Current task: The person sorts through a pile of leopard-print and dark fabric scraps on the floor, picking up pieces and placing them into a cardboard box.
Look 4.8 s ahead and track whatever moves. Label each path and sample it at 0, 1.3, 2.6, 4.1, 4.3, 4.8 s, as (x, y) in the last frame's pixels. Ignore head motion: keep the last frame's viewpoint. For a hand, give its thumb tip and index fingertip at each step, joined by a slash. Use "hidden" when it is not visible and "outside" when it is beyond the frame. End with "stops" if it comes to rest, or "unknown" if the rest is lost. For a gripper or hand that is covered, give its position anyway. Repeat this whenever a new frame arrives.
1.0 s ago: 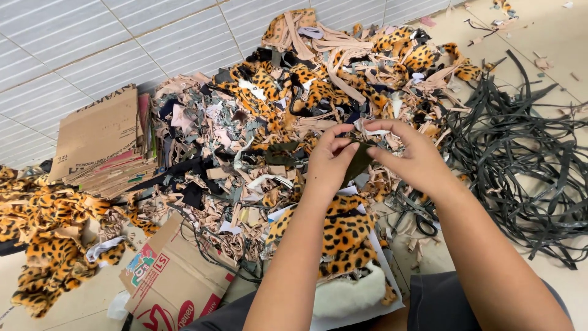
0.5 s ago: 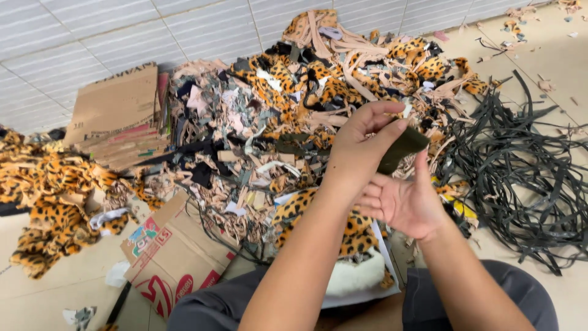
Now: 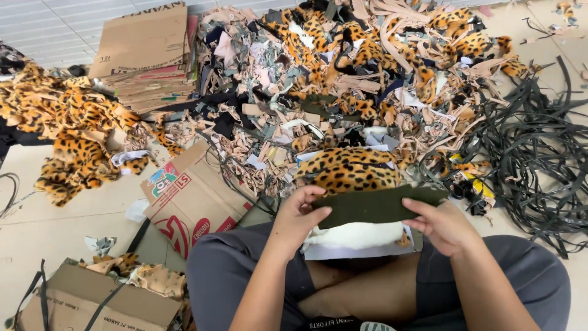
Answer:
dark green fabric strip: (372, 206) (356, 220) (351, 223) (351, 223) (351, 223) hidden
cardboard sheet with red Nabati print: (198, 204) (198, 204) (198, 204) (172, 193) (161, 198) (358, 176)
left hand: (326, 211)/(321, 192) (295, 220)/(299, 203) (349, 174)/(340, 157) (220, 196)/(214, 205) (234, 181)/(211, 192) (303, 204)/(299, 180)
right hand: (403, 201)/(408, 199) (405, 219)/(408, 205) (355, 178)/(359, 154) (239, 180)/(241, 187) (219, 167)/(223, 162) (421, 190)/(411, 168)

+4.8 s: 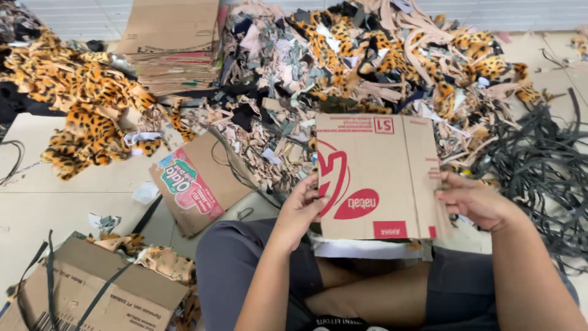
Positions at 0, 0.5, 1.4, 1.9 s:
cardboard sheet with red Nabati print: (379, 177) (370, 200) (367, 204) (369, 205)
left hand: (325, 197)/(321, 174) (302, 195)/(294, 185) (416, 238)/(408, 194) (419, 237)/(409, 193)
right hand: (437, 197)/(429, 176) (427, 198)/(423, 193) (423, 202)/(415, 199) (451, 205)/(449, 205)

